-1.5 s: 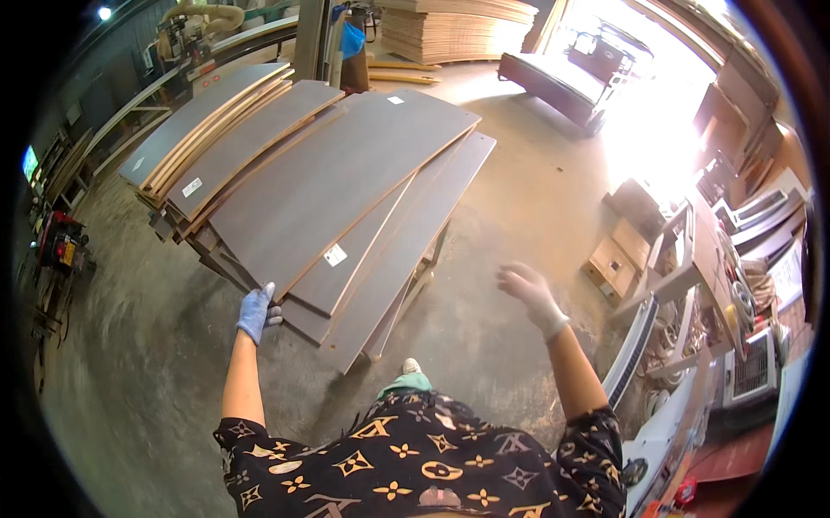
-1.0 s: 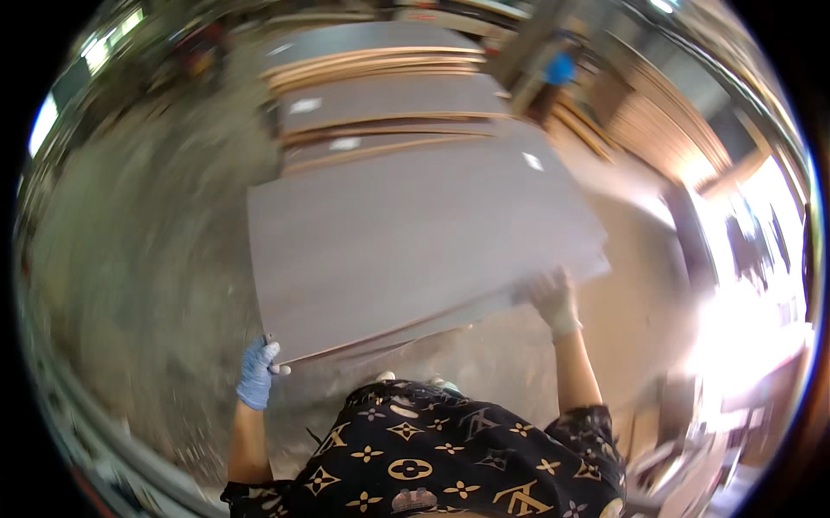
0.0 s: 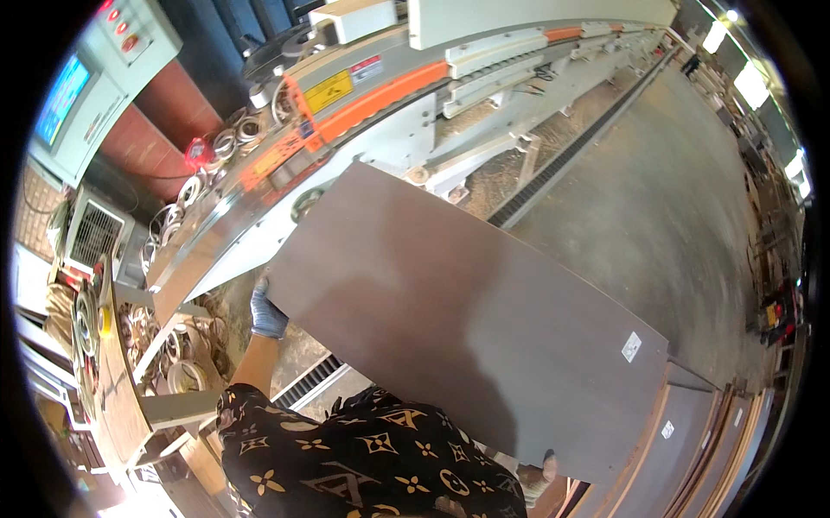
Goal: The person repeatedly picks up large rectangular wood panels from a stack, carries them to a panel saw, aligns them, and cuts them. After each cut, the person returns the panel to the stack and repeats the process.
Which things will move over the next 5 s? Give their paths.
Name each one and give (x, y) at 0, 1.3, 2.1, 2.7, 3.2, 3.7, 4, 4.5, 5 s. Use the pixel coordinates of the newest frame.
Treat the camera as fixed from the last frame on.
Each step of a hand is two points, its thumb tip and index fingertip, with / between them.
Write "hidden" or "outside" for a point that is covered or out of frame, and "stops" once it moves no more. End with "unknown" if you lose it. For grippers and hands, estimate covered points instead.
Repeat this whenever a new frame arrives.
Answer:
wide gray wood panel: (460, 317) (406, 302) (619, 82) stops
wide gray wood panel: (668, 447) (668, 447) (668, 447) (573, 475) (501, 429) (373, 315) (353, 291) (397, 279) (480, 110)
left hand: (263, 278)/(279, 266) (284, 221)/(297, 219) (391, 324)/(394, 317) (565, 453)/(571, 443) (408, 412)/(423, 394) (264, 290)/(271, 283) (259, 268)/(265, 261) (294, 220)/(311, 220) (325, 271)/(328, 254)
right hand: (556, 455)/(553, 430) (374, 394)/(374, 386) outside outside outside (454, 440)/(460, 433) (421, 404)/(423, 402) (450, 367)/(449, 364) outside

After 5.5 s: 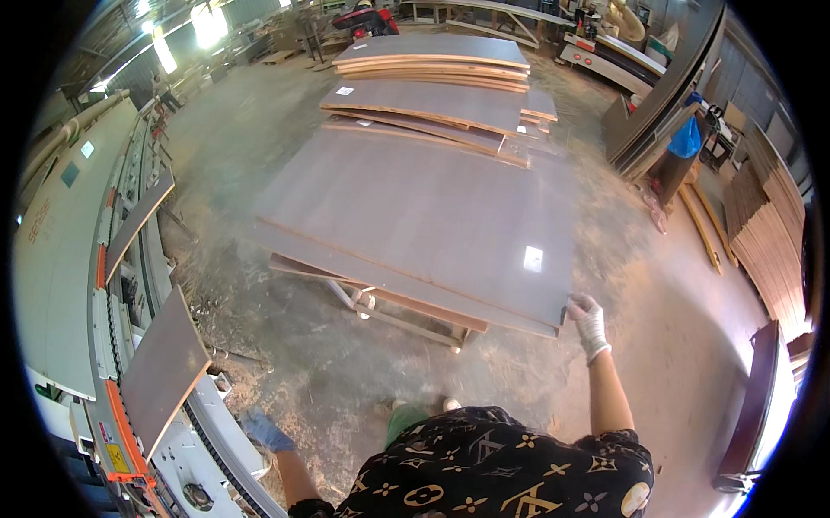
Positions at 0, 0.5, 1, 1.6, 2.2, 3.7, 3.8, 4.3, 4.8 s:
medium gray wood panel: hidden hidden (404, 131) (371, 176) (379, 210) (217, 459) (210, 451) (134, 277) (134, 277)
medium gray wood panel: hidden hidden hidden hidden hidden hidden hidden (318, 188) (386, 195)
left hand: (257, 409)/(245, 406) (340, 167)/(349, 167) (377, 150)/(382, 152) (387, 189)/(396, 195) (355, 209)/(361, 218) (203, 488)/(203, 481) (194, 479)/(198, 475) (169, 453)/(167, 453) (264, 306)/(263, 292)
right hand: (569, 305)/(571, 294) (497, 108)/(516, 101) (428, 92)/(449, 97) (409, 154)/(414, 148) (524, 207)/(532, 187) (225, 407)/(239, 409) (213, 397)/(230, 396) (302, 240)/(313, 220) (518, 236)/(524, 245)

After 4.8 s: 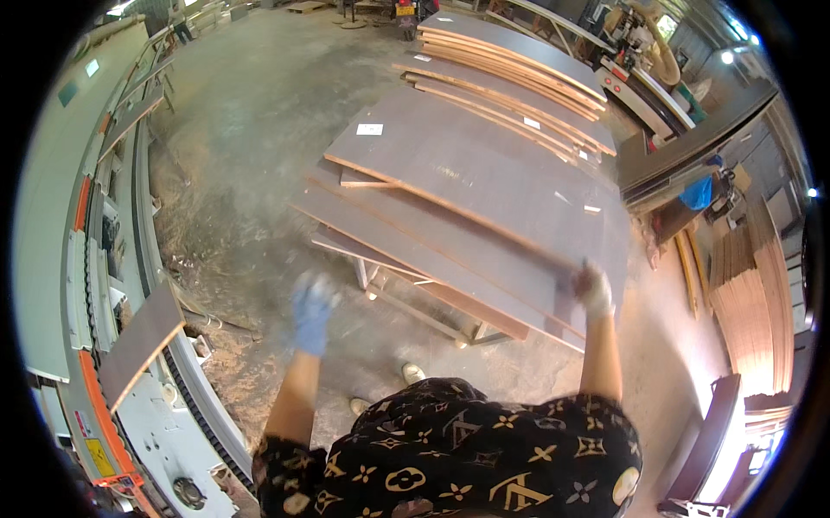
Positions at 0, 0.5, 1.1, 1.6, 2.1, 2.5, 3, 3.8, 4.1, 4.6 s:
medium gray wood panel: (467, 188) (315, 325) (216, 481) (195, 457) (119, 227) stops
narrow gray wood plank: hidden hidden hidden hidden (452, 176) (424, 195) (225, 483) (191, 469) (176, 449) (97, 289)
left hand: (314, 293)/(310, 273) (278, 347)/(280, 334) (200, 498)/(202, 494) (175, 481)/(176, 477) (173, 459)/(169, 458) (255, 391)/(243, 382) (215, 473)/(215, 474) (182, 471)/(187, 468) (158, 459)/(162, 453) (180, 463)/(180, 462)
right hand: (589, 263)/(592, 272) (498, 325)/(478, 319) (265, 430)/(268, 425) (237, 411)/(246, 408) (376, 284)/(379, 251) (483, 245)/(482, 211) (292, 450)/(261, 439) (226, 467)/(203, 453) (203, 450)/(182, 436) (463, 249)/(484, 226)

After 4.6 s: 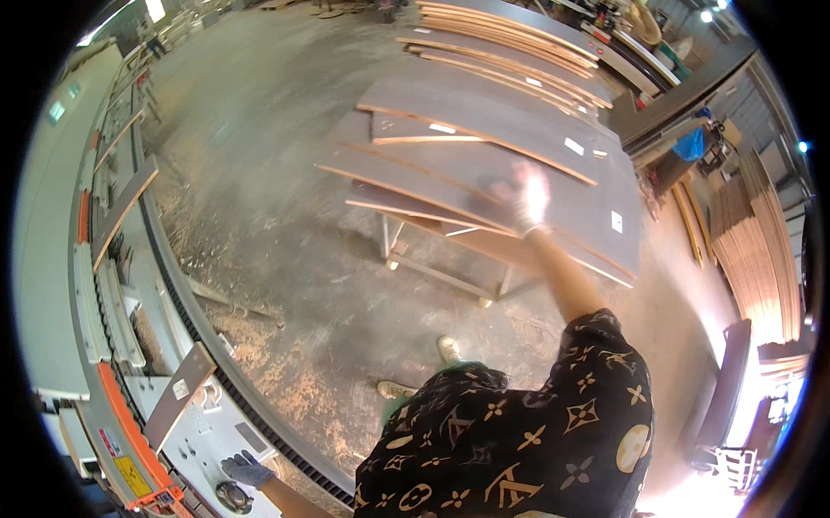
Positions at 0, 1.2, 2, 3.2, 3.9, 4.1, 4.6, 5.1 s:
medium gray wood panel: (486, 117) (478, 224) (250, 489) (120, 142) stops
narrow gray wood plank: hidden (493, 132) hidden (486, 134) (455, 220) (392, 303) (267, 449) (253, 441)
left hand: (221, 460)/(220, 460) (401, 220)/(403, 215) (244, 490)/(243, 485) (266, 430)/(252, 432) (425, 305)/(416, 296) (369, 312)/(363, 308) (237, 476)/(237, 474) (226, 476)/(226, 474)
right hand: (498, 190)/(515, 168) (560, 313)/(552, 303) (340, 414)/(338, 414) (503, 149)/(512, 125) (505, 234)/(487, 195) (454, 312)/(421, 275) (334, 429)/(298, 424) (298, 433)/(268, 428)

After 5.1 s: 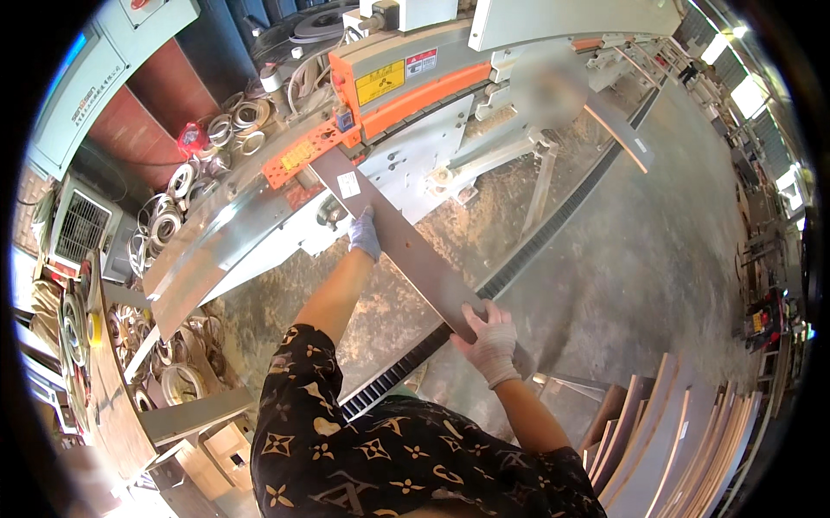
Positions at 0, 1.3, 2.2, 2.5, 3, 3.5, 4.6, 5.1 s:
narrow gray wood plank: (415, 253) (615, 137) stops
thin gray wood strip with holes: (683, 447) (683, 447) (673, 464) (674, 466) (588, 416) (377, 302) (354, 246) (372, 203)
thin gray wood strip: hidden hidden (690, 459) (685, 446) (584, 388) (389, 277) (389, 253) (403, 234)
left hand: (368, 205)/(368, 203) (461, 188)/(456, 176) (649, 454)/(666, 445) (646, 454)/(661, 444) (539, 396)/(567, 375) (343, 276)/(355, 251) (335, 214)/(339, 210) (353, 201)/(356, 198)
right hand: (457, 338)/(466, 306) (631, 411)/(649, 401) (674, 483)/(678, 487) (670, 484)/(673, 484) (604, 431)/(592, 399) (418, 321)/(416, 288) (391, 258)/(391, 238) (411, 246)/(407, 224)

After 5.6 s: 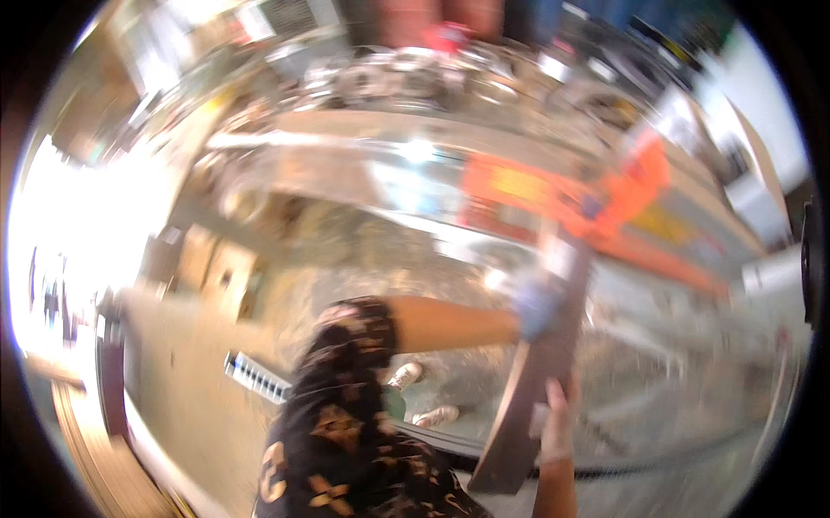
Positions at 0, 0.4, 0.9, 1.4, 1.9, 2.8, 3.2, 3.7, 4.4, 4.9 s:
thin gray wood strip with holes: (538, 363) (620, 371) (739, 476) stops
thin gray wood strip: (558, 365) (624, 385) hidden hidden hidden hidden hidden hidden hidden hidden
large gray wood panel: hidden hidden hidden hidden hidden outside outside outside (340, 490) (321, 403)
silver utility knife: hidden hidden (172, 147) (172, 147) (180, 192) (263, 375) outside outside stops
left hand: (562, 290)/(560, 294) (628, 304)/(617, 304) (364, 306)/(367, 268) (176, 194)/(164, 189) (225, 117)/(224, 104) (258, 395)/(268, 386) outside outside (242, 439)/(266, 437) (300, 281)/(318, 282)
right hand: (552, 383)/(562, 361) (622, 390)/(628, 374) (458, 415)/(490, 399) (253, 295)/(258, 281) (218, 314)/(227, 313) outside outside (210, 512)/(216, 514) outside outside

